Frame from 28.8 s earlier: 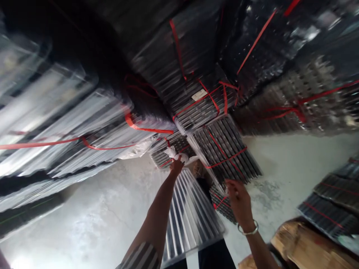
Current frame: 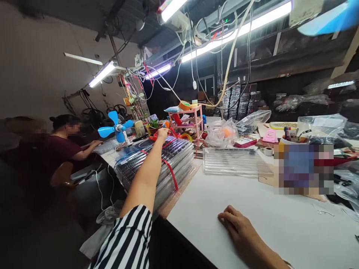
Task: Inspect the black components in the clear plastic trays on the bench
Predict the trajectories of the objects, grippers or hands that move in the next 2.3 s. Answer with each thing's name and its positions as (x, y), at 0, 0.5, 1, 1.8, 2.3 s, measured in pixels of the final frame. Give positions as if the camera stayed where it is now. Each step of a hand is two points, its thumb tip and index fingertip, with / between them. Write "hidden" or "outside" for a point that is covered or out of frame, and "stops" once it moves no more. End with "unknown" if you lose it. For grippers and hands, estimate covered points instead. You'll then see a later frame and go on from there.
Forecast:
right hand: (224, 217)/(219, 223) (224, 217)/(218, 221) (224, 216)/(219, 222) (226, 219)/(219, 221) (224, 217)/(215, 217)

